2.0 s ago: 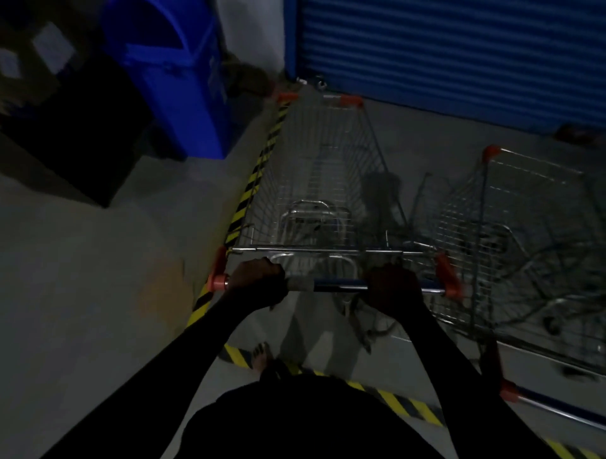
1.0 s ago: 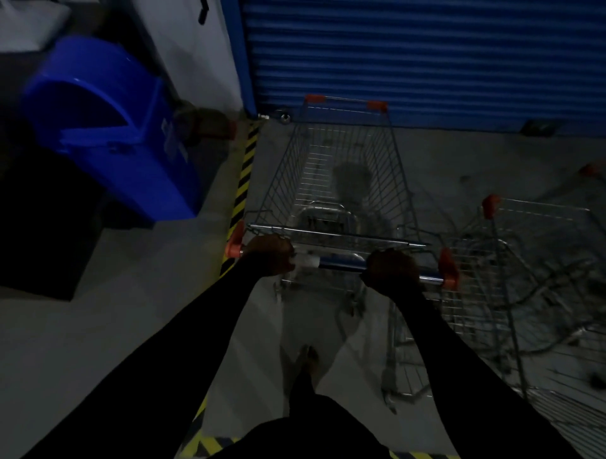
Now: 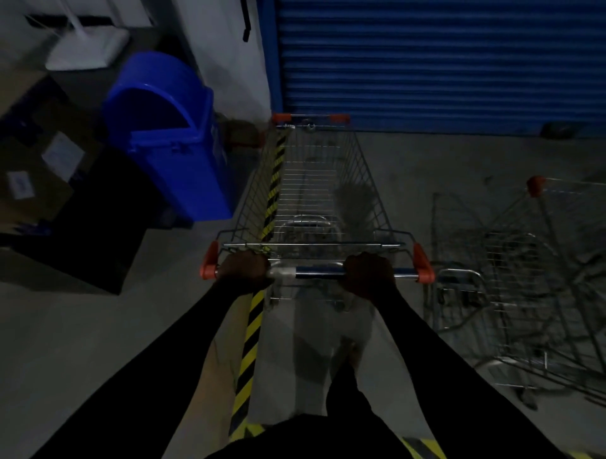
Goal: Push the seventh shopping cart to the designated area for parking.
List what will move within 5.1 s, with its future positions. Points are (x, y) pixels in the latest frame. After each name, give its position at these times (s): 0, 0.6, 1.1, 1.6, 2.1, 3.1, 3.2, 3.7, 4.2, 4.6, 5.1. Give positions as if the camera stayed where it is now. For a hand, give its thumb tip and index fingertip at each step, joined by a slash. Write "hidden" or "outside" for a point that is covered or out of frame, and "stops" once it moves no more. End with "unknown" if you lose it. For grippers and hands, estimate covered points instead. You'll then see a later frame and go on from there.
wire shopping cart with two orange front corners and white handle label: (311, 197) (328, 232) (339, 275) (337, 311) (337, 324) (336, 304) stops
left hand: (266, 287)/(254, 283) (274, 335)/(263, 322) (292, 442)/(267, 442) outside outside outside outside outside outside outside outside
right hand: (339, 277)/(350, 269) (358, 356)/(371, 342) (386, 446)/(396, 423) outside outside outside outside outside outside stops

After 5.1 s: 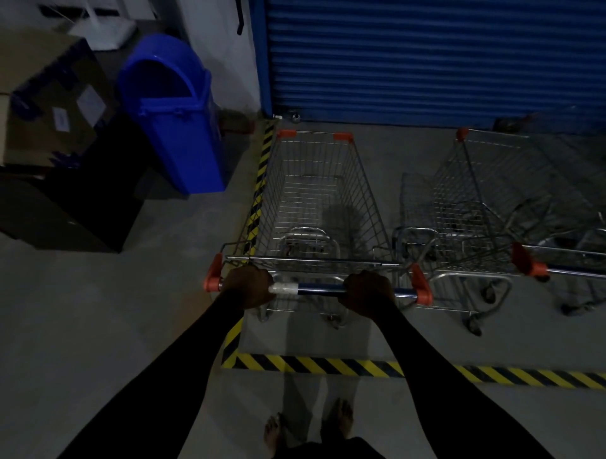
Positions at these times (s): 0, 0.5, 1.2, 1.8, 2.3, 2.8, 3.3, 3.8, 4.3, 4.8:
wire shopping cart with one orange front corner and plain handle: (505, 206) (505, 206) (505, 206) (505, 206) (505, 206) (495, 212) (467, 196) (434, 164) (419, 151) (428, 175)
left hand: (273, 290)/(262, 283) (281, 301)/(276, 278) (352, 322)/(350, 280) (502, 314)/(487, 268) (591, 304)/(577, 256) (597, 296)/(583, 265) (558, 253)/(534, 249) (495, 197)/(476, 192) (467, 178)/(451, 173) (485, 223)/(467, 217)
right hand: (338, 296)/(348, 288) (338, 303)/(345, 282) (367, 323)/(379, 289) (515, 310)/(521, 279) (593, 301)/(594, 275) outside outside (544, 199)/(546, 195) (517, 179)/(519, 175) (549, 221)/(552, 220)

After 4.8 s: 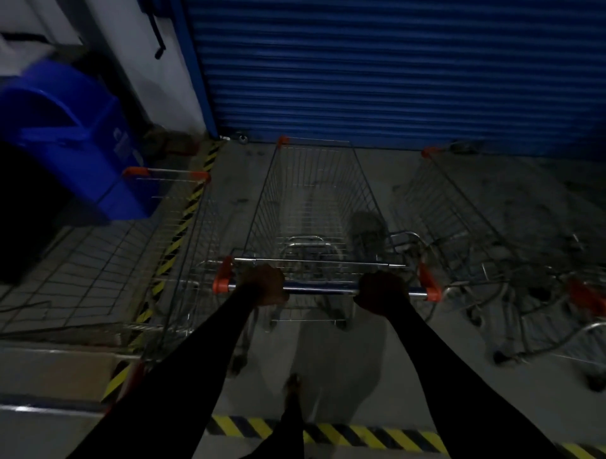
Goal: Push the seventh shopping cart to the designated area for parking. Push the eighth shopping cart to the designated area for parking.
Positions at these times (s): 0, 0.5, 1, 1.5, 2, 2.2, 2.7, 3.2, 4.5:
wire shopping cart with one orange front corner and plain handle: (317, 213) (316, 250) (318, 269) (320, 270) (318, 267) (318, 268) (318, 269) (318, 268) (307, 267)
left hand: (285, 295)/(274, 284) (273, 379)/(260, 359) (260, 429)/(251, 406) (260, 427)/(250, 404) (261, 424)/(251, 401) (259, 426)/(248, 403) (260, 427)/(249, 405) (259, 430)/(248, 407) outside/(407, 422)
right hand: (354, 296)/(368, 292) (358, 384)/(372, 369) (351, 439)/(369, 418) (349, 440)/(367, 422) (351, 435)/(367, 417) (353, 440)/(368, 424) (351, 439)/(367, 421) (351, 442)/(367, 426) outside/(445, 457)

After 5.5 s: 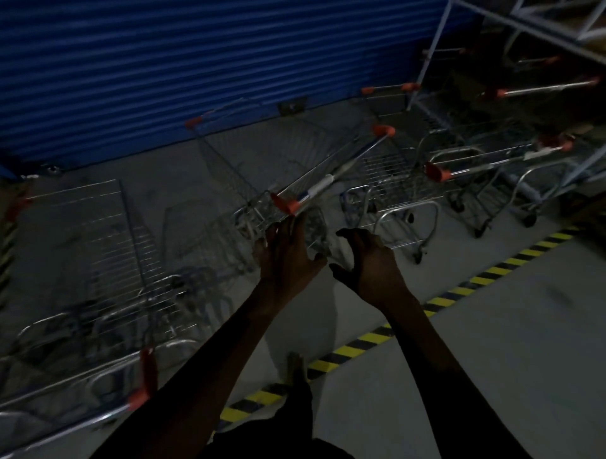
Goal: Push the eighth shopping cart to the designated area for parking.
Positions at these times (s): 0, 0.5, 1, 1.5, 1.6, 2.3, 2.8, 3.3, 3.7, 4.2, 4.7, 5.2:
wire shopping cart with one orange front corner and taped handle: (275, 161) (275, 161) (273, 163) (261, 155) (255, 148) (233, 116) (235, 130) (240, 159) (247, 183) (261, 217) (268, 230) (266, 225)
left hand: (321, 255)/(301, 211) (345, 199)/(317, 166) (336, 184)/(320, 184) (303, 174)/(293, 186) (293, 161)/(283, 173) (224, 125)/(215, 133) (226, 150)/(218, 152) (243, 196)/(230, 201) (250, 247)/(238, 249) (265, 311)/(251, 312) (278, 340)/(265, 339) (286, 329)/(271, 327)
right hand: (331, 268)/(340, 234) (362, 203)/(364, 171) (368, 170)/(359, 156) (339, 145)/(346, 146) (330, 145)/(336, 145) (264, 122)/(269, 118) (269, 140)/(274, 136) (289, 184)/(296, 178) (302, 227)/(311, 222) (329, 291)/(337, 277) (344, 314)/(353, 302) (348, 301)/(355, 284)

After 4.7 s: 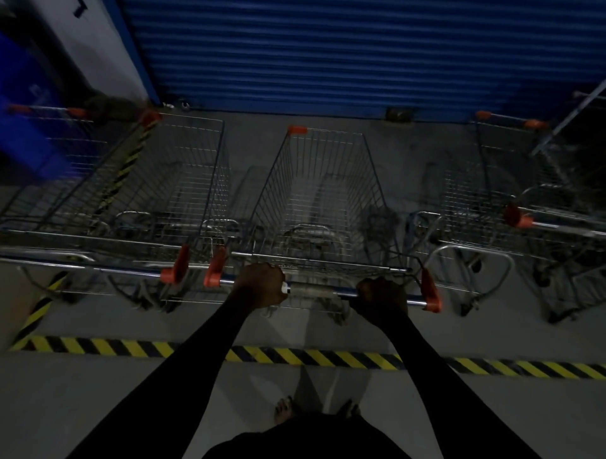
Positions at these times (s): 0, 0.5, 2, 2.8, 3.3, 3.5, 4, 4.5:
wire shopping cart with one orange front corner and taped handle: (322, 208) (322, 204) (310, 201) stops
wire shopping cart with two orange front corners: (530, 182) (530, 182) (530, 182) (530, 182) (530, 182) (530, 182) (513, 184) (482, 143)
left hand: (285, 289)/(275, 285) (295, 284)/(284, 278) (376, 280)/(370, 243) outside outside/(597, 213) (591, 256)/(578, 217) (552, 233)/(539, 231) (512, 172)/(500, 169)
right hand: (350, 297)/(364, 294) (360, 290)/(374, 279) (384, 295)/(394, 268) outside outside outside outside (565, 174)/(568, 176)

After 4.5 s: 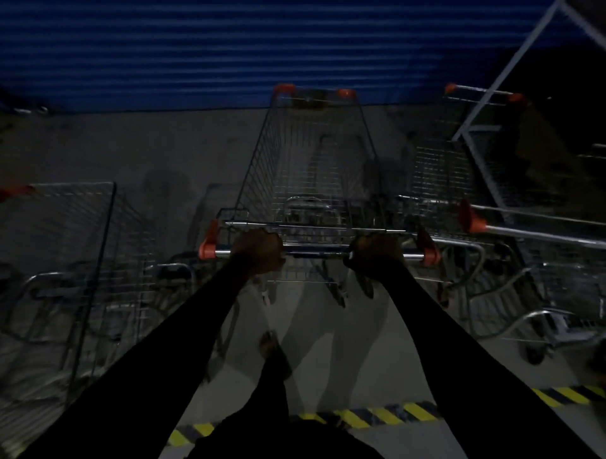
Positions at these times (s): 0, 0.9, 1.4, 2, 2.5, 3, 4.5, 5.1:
wire shopping cart with two orange front corners: (314, 175) (284, 158) (273, 214) (261, 271) (256, 321) (271, 325) stops
left hand: (280, 260)/(269, 252) (245, 229)/(236, 219) (231, 328)/(219, 316) (211, 447)/(197, 424) outside outside outside outside
right hand: (351, 259)/(363, 256) (313, 237)/(325, 240) (311, 326)/(325, 320) (306, 448)/(321, 437) outside outside outside outside

